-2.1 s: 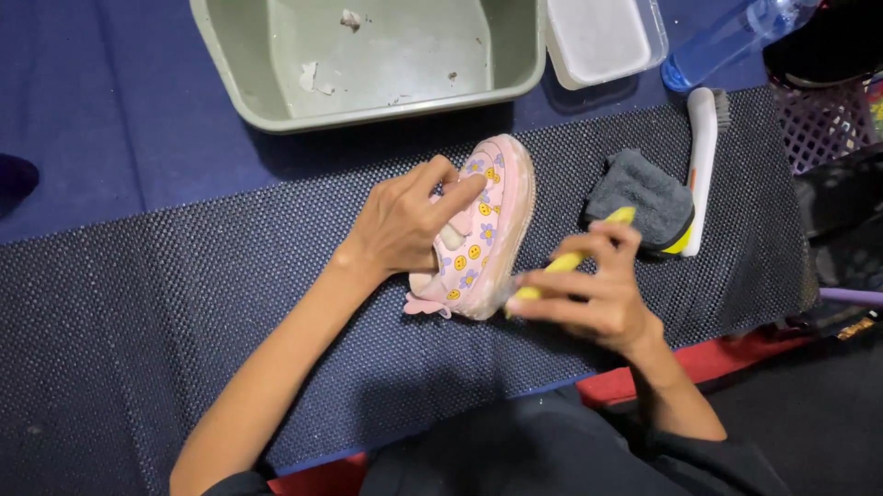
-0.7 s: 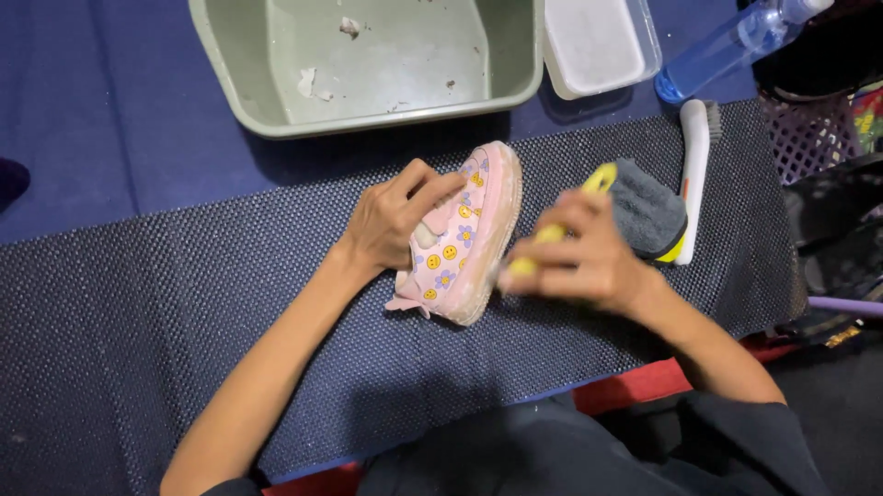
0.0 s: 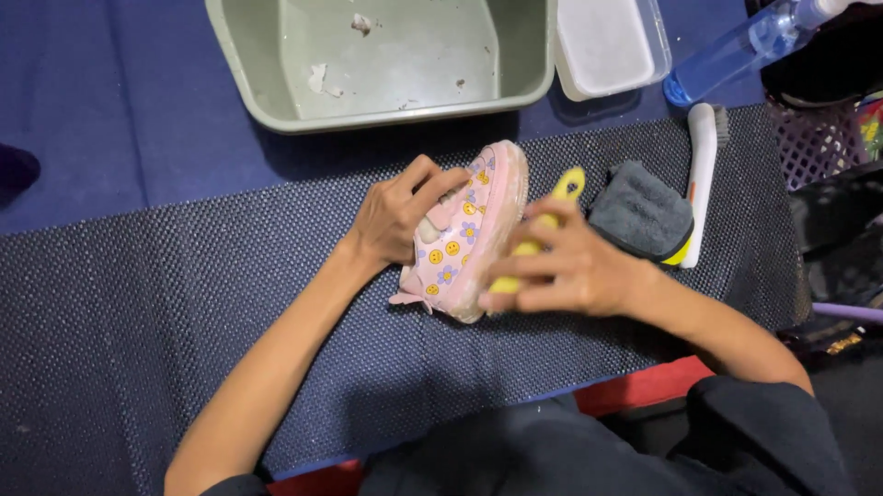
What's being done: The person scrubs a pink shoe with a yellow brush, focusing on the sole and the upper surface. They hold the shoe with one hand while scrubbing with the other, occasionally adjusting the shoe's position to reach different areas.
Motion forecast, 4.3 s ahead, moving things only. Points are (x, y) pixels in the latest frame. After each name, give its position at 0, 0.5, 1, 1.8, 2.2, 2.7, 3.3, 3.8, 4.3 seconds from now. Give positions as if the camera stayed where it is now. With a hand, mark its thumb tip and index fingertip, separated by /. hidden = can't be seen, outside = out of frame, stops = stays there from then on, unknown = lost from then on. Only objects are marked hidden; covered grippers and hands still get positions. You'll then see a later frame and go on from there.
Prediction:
yellow brush: (533, 238) (514, 224) (509, 225) (557, 187) (569, 162) (569, 149) (565, 133) (572, 115) (580, 122)
right hand: (493, 296)/(499, 308) (481, 285)/(493, 298) (484, 285)/(475, 294) (520, 242)/(528, 257) (547, 198)/(528, 229) (548, 180)/(535, 215) (542, 148)/(547, 166) (539, 136)/(539, 135) (538, 136)/(543, 143)

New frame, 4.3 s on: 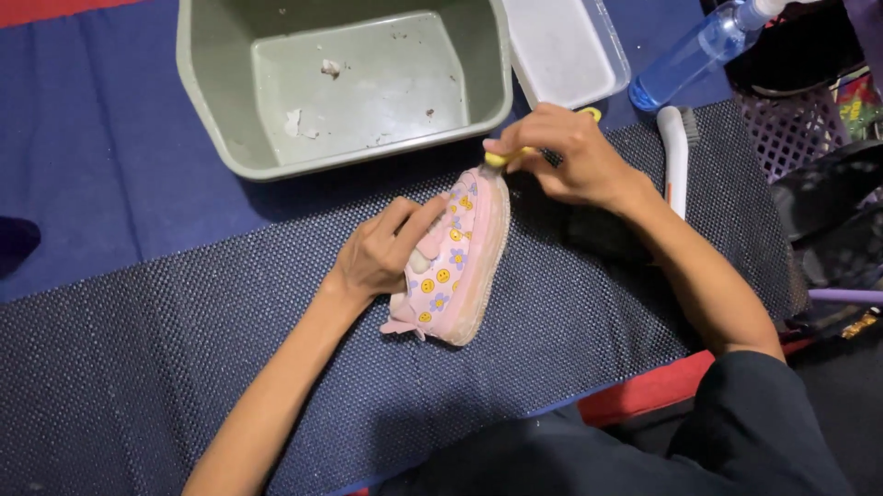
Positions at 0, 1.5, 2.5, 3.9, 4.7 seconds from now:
left hand: (443, 243)/(443, 197) (448, 242)/(446, 197) (429, 229)/(429, 191) stops
right hand: (501, 158)/(506, 164) (507, 179)/(502, 173) (500, 169)/(505, 153) (497, 166)/(496, 157) (493, 157)/(502, 170)

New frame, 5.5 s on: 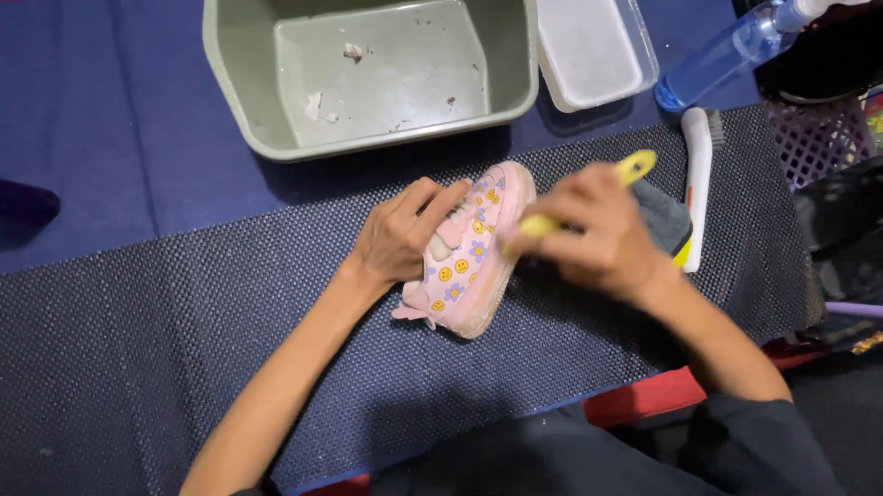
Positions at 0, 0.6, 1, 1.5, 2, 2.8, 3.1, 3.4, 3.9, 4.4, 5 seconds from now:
yellow brush: (574, 204) (552, 278) (526, 303) (524, 322) (517, 343) (561, 316) (586, 291) (566, 305) (556, 314) (551, 321) (583, 293)
left hand: (465, 230)/(466, 186) (472, 229)/(491, 193) (480, 233)/(495, 202) (484, 231)/(505, 201) (486, 229)/(509, 197) (462, 229)/(460, 225) (472, 234)/(472, 234) (475, 237)/(471, 236) (474, 233)/(472, 233) (476, 231)/(472, 233) (472, 233)/(465, 239)
right hand: (539, 237)/(528, 247) (515, 312)/(494, 314) (484, 336)/(471, 345) (474, 352)/(462, 363) (473, 369)/(466, 378) (523, 339)/(502, 350) (552, 314)/(527, 323) (527, 330)/(510, 349) (523, 344)/(506, 354) (522, 350)/(508, 353) (554, 326)/(532, 337)

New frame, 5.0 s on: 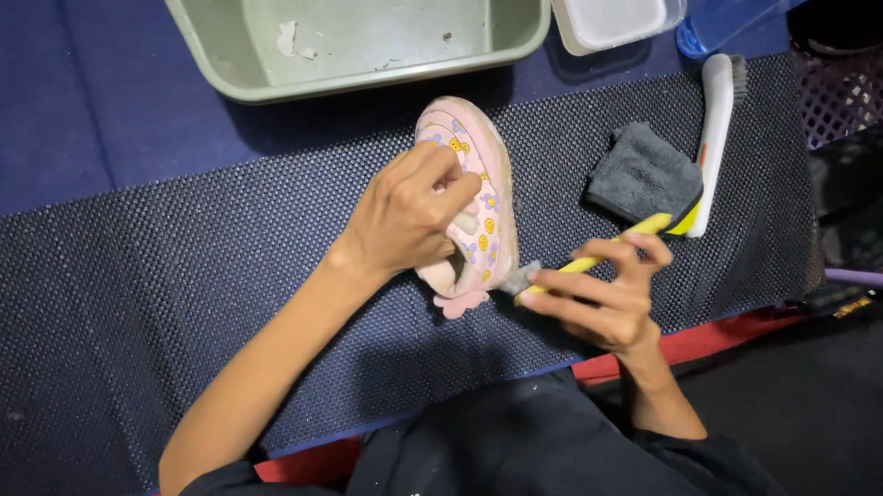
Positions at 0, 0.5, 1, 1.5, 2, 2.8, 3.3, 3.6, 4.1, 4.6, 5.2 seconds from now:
yellow brush: (588, 262) (562, 248) (536, 253) (534, 221) (542, 195) (532, 237) (540, 207) (545, 171) (548, 159) (571, 201) (552, 266)
left hand: (468, 193)/(460, 199) (456, 202)/(458, 188) (459, 197)/(459, 179) (475, 186)/(482, 168) (486, 181)/(497, 165) (476, 187)/(488, 168) (475, 184)/(489, 171) (475, 193)/(477, 179) (479, 198)/(474, 169) (480, 199)/(474, 174) (483, 189)/(491, 164)
right hand: (555, 297)/(530, 307) (549, 321)/(505, 302) (493, 297)/(476, 315) (490, 264)/(487, 289) (514, 240)/(494, 245) (508, 284)/(482, 301) (507, 243)/(492, 262) (523, 212)/(506, 225) (534, 208)/(508, 220) (536, 244)/(515, 262) (485, 300)/(474, 310)

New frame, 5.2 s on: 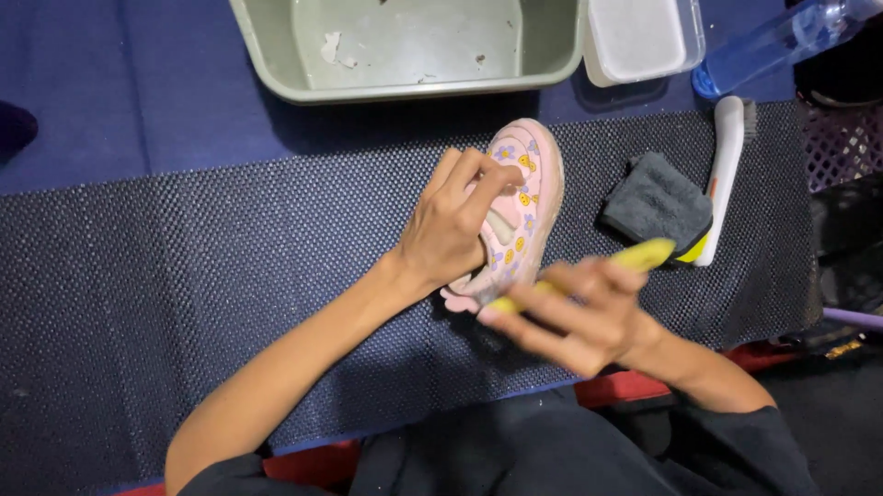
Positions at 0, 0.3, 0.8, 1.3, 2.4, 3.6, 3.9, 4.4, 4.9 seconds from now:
pink patterned child's shoe: (510, 214) (512, 214) (510, 213) (509, 217) (508, 214) (508, 230) (513, 231) (525, 232) (533, 236)
yellow brush: (577, 278) (577, 273) (569, 274) (563, 290) (560, 285) (606, 191) (624, 180) (634, 171) (637, 184)
left hand: (510, 203)/(521, 180) (514, 203)/(521, 180) (508, 200)/(521, 177) (511, 205)/(515, 179) (510, 206)/(507, 175) (521, 227)/(522, 174) (514, 208)/(528, 176) (524, 212)/(541, 188) (524, 215)/(547, 197)
right hand: (510, 307)/(497, 315) (509, 295)/(487, 302) (507, 305)/(487, 318) (506, 325)/(497, 335) (501, 313)/(492, 326) (560, 233)/(530, 242) (577, 215)/(548, 226) (602, 192)/(562, 207) (607, 222)/(557, 231)

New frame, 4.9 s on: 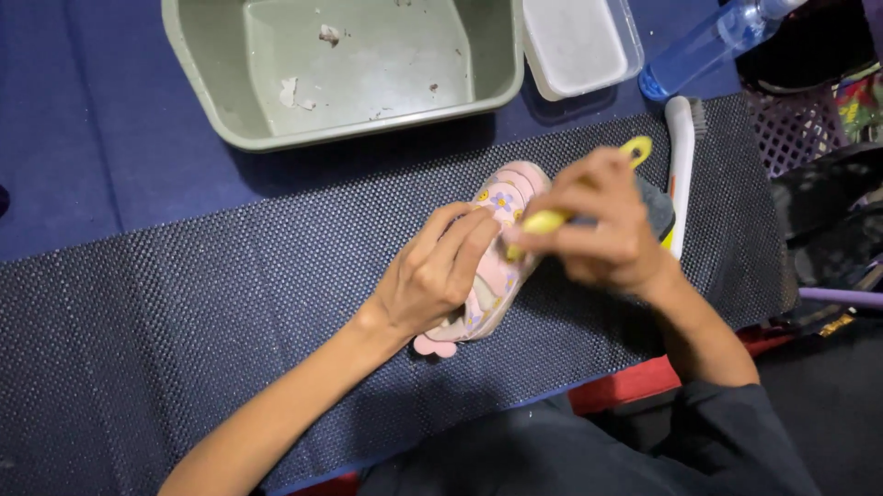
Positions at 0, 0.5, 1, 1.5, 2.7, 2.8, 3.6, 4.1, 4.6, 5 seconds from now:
yellow brush: (577, 197) (569, 217) (573, 216) (589, 202) (613, 183) (599, 199) (610, 174) (606, 194) (610, 204) (635, 171)
left hand: (479, 236)/(498, 216) (482, 238)/(501, 221) (480, 237)/(499, 219) (483, 238)/(499, 221) (484, 237)/(495, 219) (484, 239)/(497, 221) (496, 242)/(504, 229) (496, 246)/(505, 233) (496, 242)/(503, 227) (498, 246)/(506, 235)
right hand: (551, 236)/(512, 248) (546, 258)/(507, 275) (541, 260)/(515, 282) (566, 256)/(525, 265) (575, 202)/(537, 229) (566, 219)/(527, 247) (575, 201)/(546, 212) (570, 233)/(546, 245) (562, 238)/(557, 254) (591, 184)/(565, 201)

